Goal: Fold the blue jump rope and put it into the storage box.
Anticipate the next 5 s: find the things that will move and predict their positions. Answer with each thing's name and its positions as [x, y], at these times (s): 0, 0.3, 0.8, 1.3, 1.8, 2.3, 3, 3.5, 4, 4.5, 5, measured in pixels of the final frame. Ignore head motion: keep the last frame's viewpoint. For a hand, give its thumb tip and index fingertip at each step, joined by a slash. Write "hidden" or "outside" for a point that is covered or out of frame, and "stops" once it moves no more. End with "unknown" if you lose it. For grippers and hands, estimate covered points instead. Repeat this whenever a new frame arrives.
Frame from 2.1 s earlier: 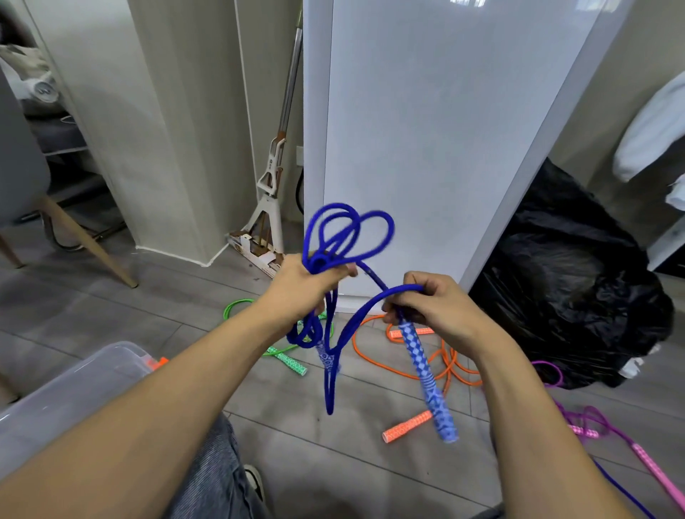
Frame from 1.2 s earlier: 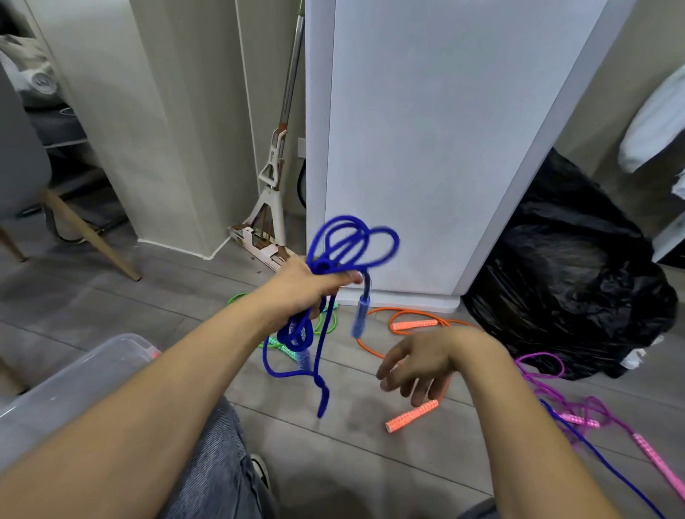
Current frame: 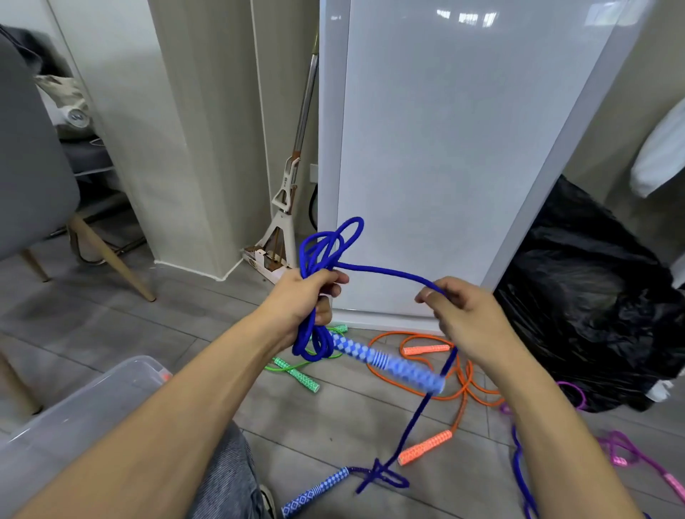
blue jump rope: [319, 274] [323, 280] [342, 292] [319, 282] [295, 262] [358, 287] [321, 277] [290, 271] [351, 295] [314, 293] [296, 266]
left hand: [337, 277]/[345, 284] [343, 272]/[343, 288] [363, 281]/[374, 291] [314, 254]/[323, 269] [314, 257]/[307, 268] [376, 294]/[374, 311] [338, 278]/[341, 282] [310, 271]/[314, 276] [373, 292]/[371, 308] [309, 266]/[312, 275] [310, 255]/[308, 269]
right hand: [425, 292]/[420, 303] [432, 282]/[416, 290] [388, 303]/[384, 298] [366, 324]/[360, 342] [413, 310]/[417, 321] [387, 295]/[389, 306] [391, 310]/[395, 334] [420, 298]/[405, 317] [371, 309]/[365, 330] [357, 336]/[360, 366] [405, 324]/[411, 349]

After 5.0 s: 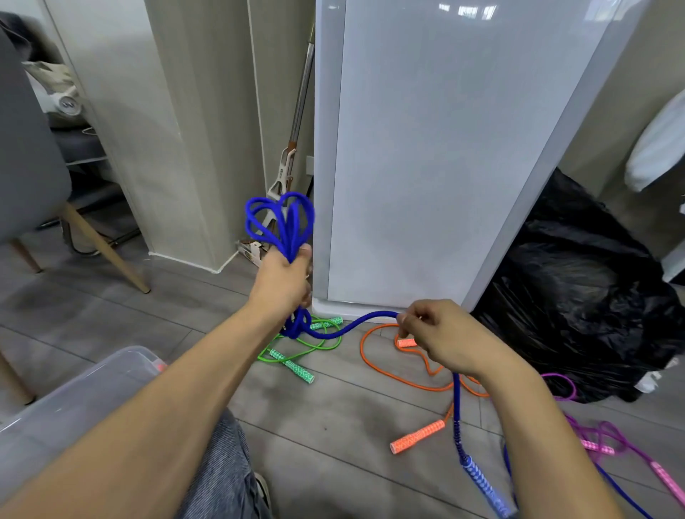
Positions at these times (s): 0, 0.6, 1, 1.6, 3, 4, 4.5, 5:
blue jump rope: [289, 255] [363, 293] [336, 293] [387, 341] [385, 288] [358, 265] [347, 255] [343, 261]
left hand: [304, 244]/[301, 258] [372, 306]/[374, 304] [338, 308]/[333, 298] [396, 374]/[385, 359] [371, 297]/[386, 296] [369, 285]/[377, 276] [359, 273]/[364, 261] [358, 277]/[356, 265]
right hand: [398, 313]/[403, 338] [387, 303]/[377, 316] [374, 322]/[367, 329] [403, 304]/[403, 299] [418, 294]/[418, 306] [394, 261]/[399, 270] [374, 267]/[387, 274] [375, 275]/[390, 276]

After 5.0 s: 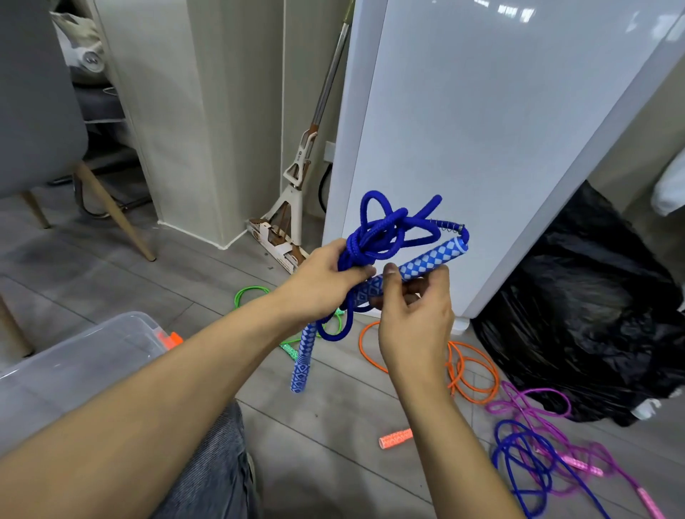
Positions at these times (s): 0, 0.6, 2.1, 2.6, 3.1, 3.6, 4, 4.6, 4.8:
blue jump rope: [362, 249] [356, 254] [364, 232] [378, 234] [371, 232] [361, 226] [371, 228] [390, 244] [386, 253]
left hand: [375, 268]/[374, 255] [363, 270]/[367, 266] [368, 250]/[374, 259] [378, 246]/[380, 260] [366, 240]/[351, 260] [358, 239]/[362, 255] [365, 235]/[370, 250] [383, 250]/[390, 253] [393, 268]/[386, 264]
right hand: [394, 267]/[409, 269] [389, 270]/[400, 268] [384, 264]/[391, 258] [414, 257]/[413, 271] [407, 257]/[412, 261] [381, 262]/[383, 271] [399, 262]/[397, 277] [398, 277]/[397, 294] [386, 280]/[383, 296]

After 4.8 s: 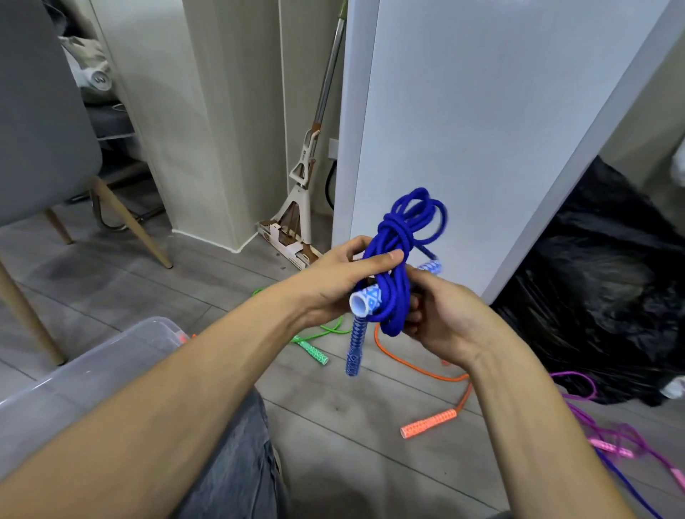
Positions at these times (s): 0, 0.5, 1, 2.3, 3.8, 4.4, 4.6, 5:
blue jump rope: [393, 242] [384, 250] [338, 242] [290, 270] [158, 320] [80, 424] [52, 461] [64, 481]
left hand: [400, 256]/[394, 253] [404, 264]/[384, 239] [332, 225]/[330, 219] [277, 233]/[272, 238] [136, 345]/[140, 310] [72, 445]/[55, 433] [75, 460]/[18, 462] [95, 491]/[101, 456]
right hand: [395, 269]/[392, 285] [393, 278]/[362, 286] [370, 325]/[375, 282] [364, 350]/[370, 345] [198, 334]/[154, 285] [154, 398]/[122, 379] [154, 396]/[137, 377] [160, 398]/[160, 383]

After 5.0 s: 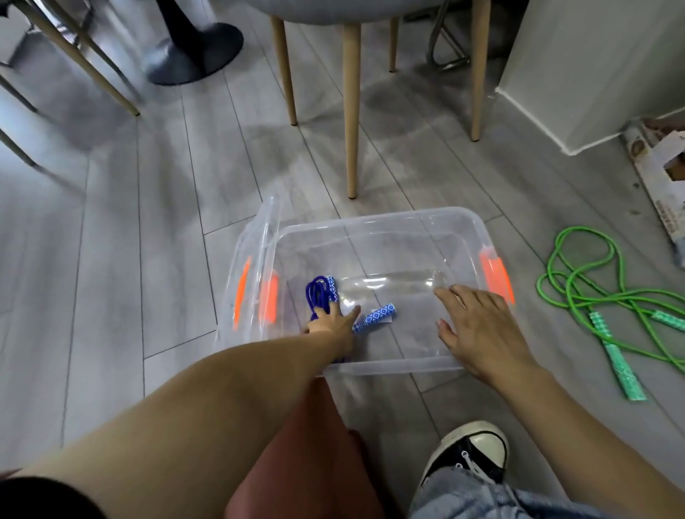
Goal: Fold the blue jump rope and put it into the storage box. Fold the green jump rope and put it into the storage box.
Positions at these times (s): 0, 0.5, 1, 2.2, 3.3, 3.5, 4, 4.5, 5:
green jump rope: [605, 300] [605, 300] [605, 300] [614, 299] outside outside outside outside outside
left hand: [346, 337]/[357, 308] [343, 333]/[338, 307] [421, 304]/[422, 283] [600, 389]/[601, 375] unknown
right hand: [444, 320]/[442, 294] [446, 322]/[446, 293] [500, 332]/[507, 290] [620, 397]/[630, 384] unknown

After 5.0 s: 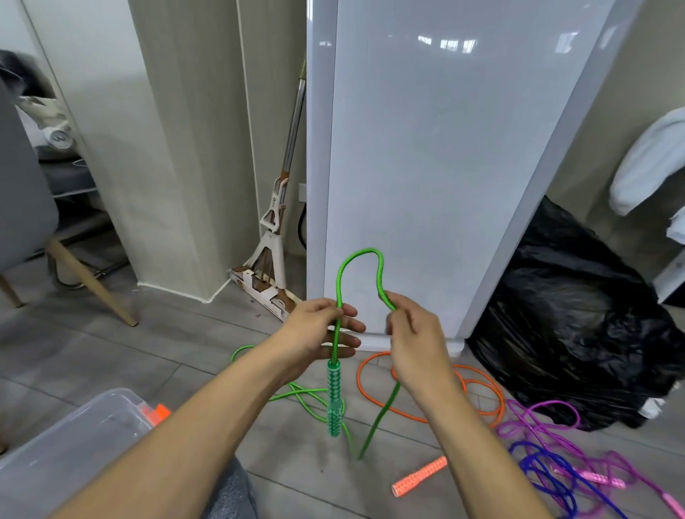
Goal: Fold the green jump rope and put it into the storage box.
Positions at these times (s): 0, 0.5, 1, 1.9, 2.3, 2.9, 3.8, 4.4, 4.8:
green jump rope: [336, 358] [350, 360] [311, 338] [352, 366] [321, 390] [308, 399] [344, 349] [344, 352] [303, 325]
left hand: [339, 311]/[354, 315] [355, 313]/[366, 317] [288, 292]/[296, 288] [360, 329]/[368, 337] [366, 340]/[364, 363] [356, 358]/[352, 376] [347, 309]/[355, 318] [345, 312]/[354, 323] [283, 302]/[290, 294]
right hand: [396, 308]/[379, 292] [363, 320]/[357, 316] [350, 360]/[341, 371] [371, 322]/[371, 329] [368, 333]/[368, 343] [357, 344]/[360, 347] [386, 315]/[387, 313] [357, 331]/[352, 328] [350, 345]/[347, 353]

